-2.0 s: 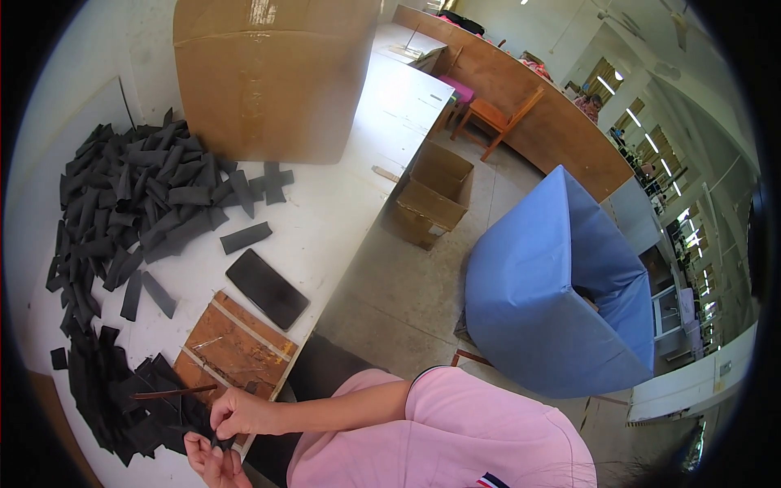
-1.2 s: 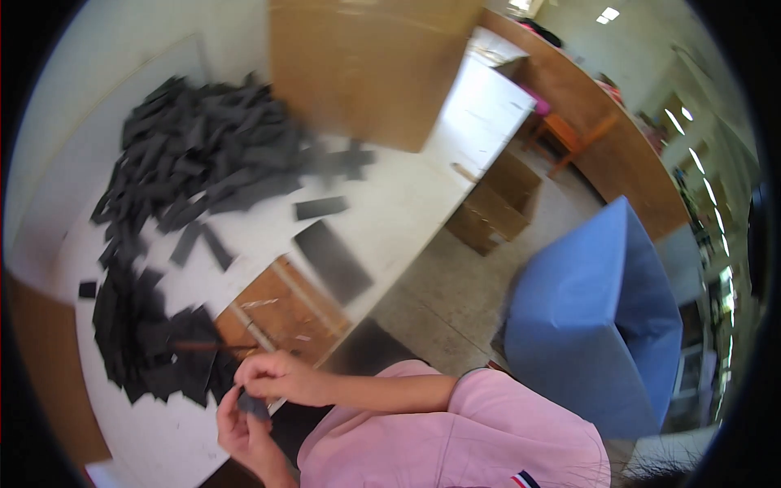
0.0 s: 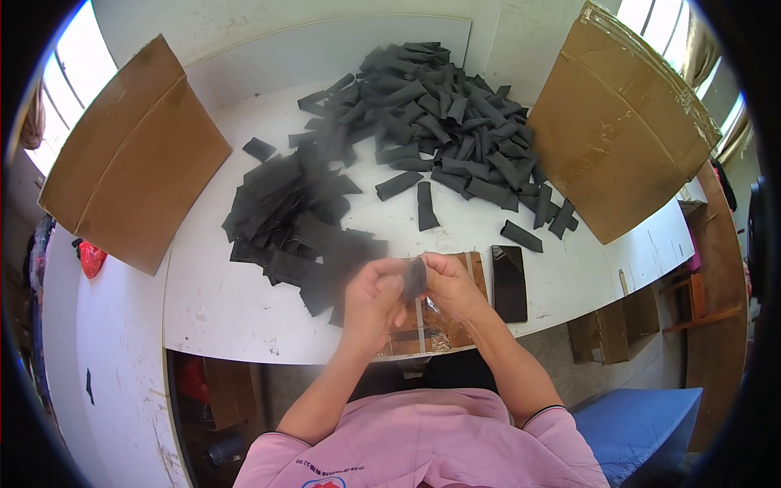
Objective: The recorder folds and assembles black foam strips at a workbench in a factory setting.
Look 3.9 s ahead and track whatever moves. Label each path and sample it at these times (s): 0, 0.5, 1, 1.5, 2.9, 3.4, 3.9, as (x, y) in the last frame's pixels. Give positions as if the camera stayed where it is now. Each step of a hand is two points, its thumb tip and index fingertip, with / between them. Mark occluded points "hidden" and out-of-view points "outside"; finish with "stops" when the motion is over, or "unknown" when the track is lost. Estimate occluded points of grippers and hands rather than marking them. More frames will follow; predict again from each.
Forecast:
black fabric sleeve: (415, 278) (400, 270) (422, 273) (427, 286) hidden hidden hidden
black fabric sleeve: hidden hidden hidden hidden hidden (364, 278) (355, 294)
left hand: (400, 283)/(401, 264) (389, 280)/(391, 272) (429, 279)/(427, 275) (428, 287)/(436, 270) (368, 279)/(356, 254) (347, 282)/(343, 272) (329, 289)/(330, 282)
right hand: (417, 265)/(416, 281) (413, 286)/(421, 269) (414, 292)/(420, 294) (425, 290)/(428, 288) (466, 218)/(449, 239) (413, 326)/(417, 326) (393, 335)/(402, 335)

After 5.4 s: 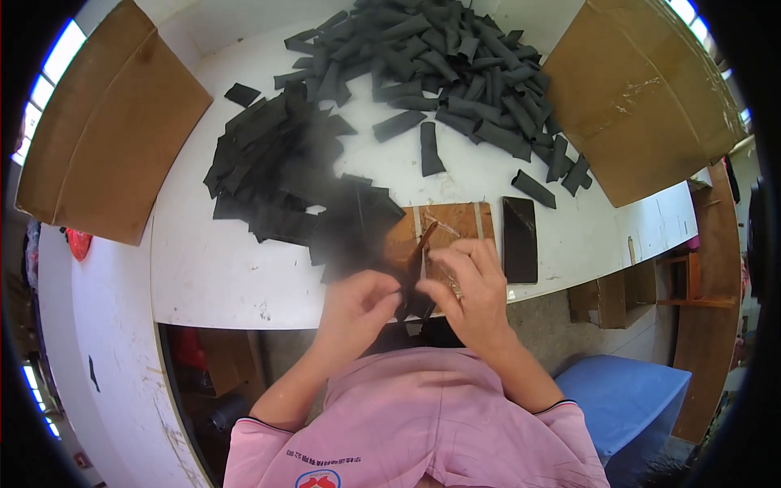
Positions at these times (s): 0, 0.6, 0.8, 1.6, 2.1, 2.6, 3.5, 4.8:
black fabric sleeve: (412, 283) (425, 267) (421, 263) (424, 238) (412, 224) (419, 227) (430, 240) (408, 240)
left hand: (396, 298)/(396, 296) (411, 299)/(412, 273) (392, 277)/(393, 261) (383, 230)/(410, 187) (385, 232)/(399, 209) (408, 233)/(399, 222) (443, 242)/(441, 236) (380, 227)/(385, 229)
right hand: (432, 275)/(444, 260) (422, 287)/(424, 285) (428, 284)/(420, 292) (438, 197)/(441, 216) (417, 215)/(420, 232) (422, 258)/(447, 228) (417, 260)/(424, 248) (415, 261)/(437, 256)

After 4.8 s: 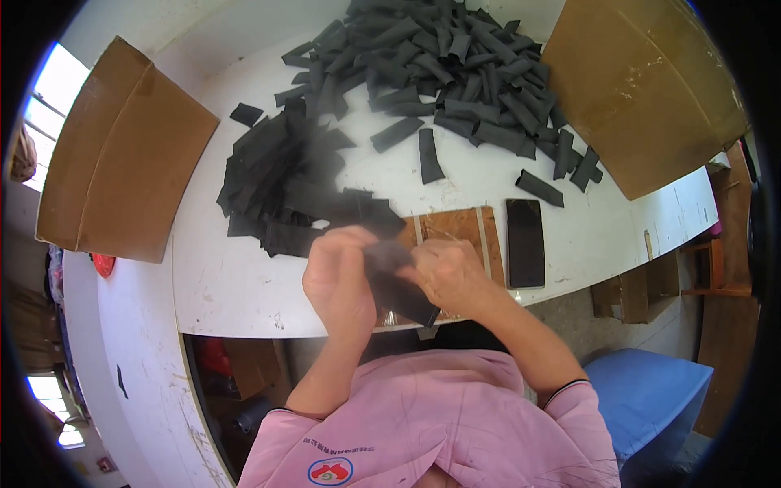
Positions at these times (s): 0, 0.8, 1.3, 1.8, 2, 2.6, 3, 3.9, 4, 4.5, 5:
black fabric sleeve: (406, 300) (427, 286) (423, 306) (416, 317) (417, 318) (409, 311) (404, 284) (409, 297) (402, 289) (393, 244) (399, 248)
left hand: (352, 250)/(359, 251) (375, 292)/(365, 272) (381, 303)/(391, 306) (380, 312)/(382, 312) (381, 315)/(380, 313) (401, 320)/(398, 316) (398, 312)/(395, 292) (393, 298)/(396, 285) (386, 287)/(384, 269) (366, 239)/(378, 218) (385, 247)/(391, 229)
right hand: (399, 275)/(422, 268) (425, 304)/(429, 300) (443, 307)/(440, 295) (447, 315)/(437, 298) (446, 314)/(438, 298) (407, 326)/(407, 304) (425, 303)/(422, 293) (420, 292)/(422, 290) (418, 277)/(425, 274) (410, 221)/(411, 243) (408, 242)/(410, 258)

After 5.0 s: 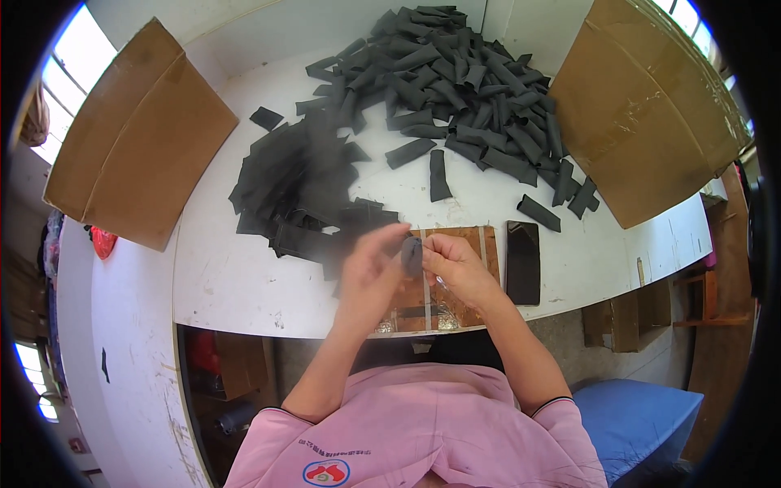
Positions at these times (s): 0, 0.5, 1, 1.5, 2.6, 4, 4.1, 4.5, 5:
black fabric sleeve: (411, 256) (408, 253) (429, 258) (403, 259) hidden hidden hidden hidden hidden
left hand: (400, 252)/(407, 237) (395, 268)/(391, 260) (440, 263)/(438, 248) (365, 249)/(371, 246) (327, 213)/(333, 195) (395, 303)/(398, 304) (397, 304)/(399, 305) (395, 310)/(399, 305) (403, 313)/(404, 307)
right hand: (420, 252)/(420, 268) (413, 278)/(431, 261) (422, 280)/(419, 267) (407, 279)/(428, 274) (465, 248)/(449, 265) (435, 310)/(432, 302) (433, 313)/(430, 303) (408, 326)/(421, 310) (409, 316)/(413, 303)

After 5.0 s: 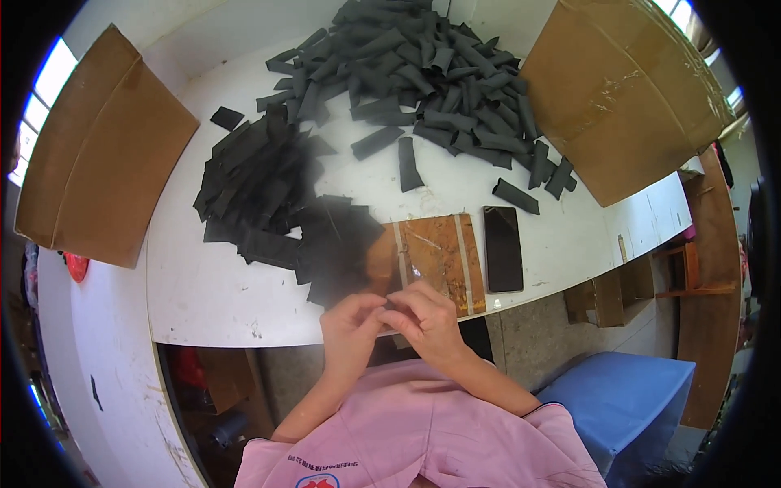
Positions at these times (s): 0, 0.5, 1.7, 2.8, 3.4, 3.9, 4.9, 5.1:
black fabric sleeve: (392, 296) (386, 304) (393, 294) (378, 287) (398, 335) (408, 282) (378, 244) (387, 250)
left hand: (384, 311)/(384, 304) (379, 305)/(378, 302) (381, 297)/(370, 289) (377, 313)/(373, 297) (392, 344)/(404, 305) (370, 277)/(376, 261) (354, 241)/(369, 218) (379, 249)/(367, 216)
right hand: (390, 314)/(394, 299) (393, 315)/(391, 304) (401, 297)/(399, 292) (392, 303)/(390, 298) (399, 296)/(399, 304) (410, 254)/(415, 258) (388, 228)/(390, 247) (399, 233)/(398, 251)

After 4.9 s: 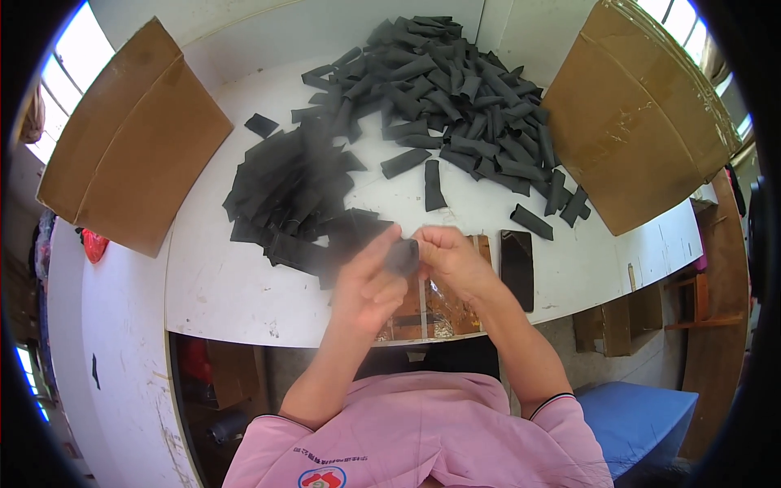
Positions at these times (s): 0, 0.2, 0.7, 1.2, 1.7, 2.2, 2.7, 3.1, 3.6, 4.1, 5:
black fabric sleeve: (402, 257) (409, 264) (411, 263) (420, 264) (423, 274) (392, 265) (397, 269) (504, 168) stops
black fabric sleeve: hidden hidden hidden hidden hidden hidden hidden hidden (392, 312) (448, 308) (437, 312)
left hand: (381, 251)/(396, 232) (403, 260)/(395, 230) (396, 269)/(396, 264) (439, 273)/(435, 265) (438, 282)/(440, 272) (349, 244)/(367, 244) (371, 244)/(383, 250) (333, 228)/(318, 224) (392, 295)/(385, 292) (398, 335)/(399, 315) (404, 334)/(404, 331)
right hand: (413, 242)/(413, 260) (422, 248)/(419, 265) (410, 283)/(424, 269) (421, 277)/(421, 267) (418, 283)/(408, 265) (415, 289)/(436, 283) (406, 288)/(429, 286) (469, 251)/(451, 272) (391, 336)/(389, 307) (434, 310)/(431, 305) (426, 344)/(443, 341)

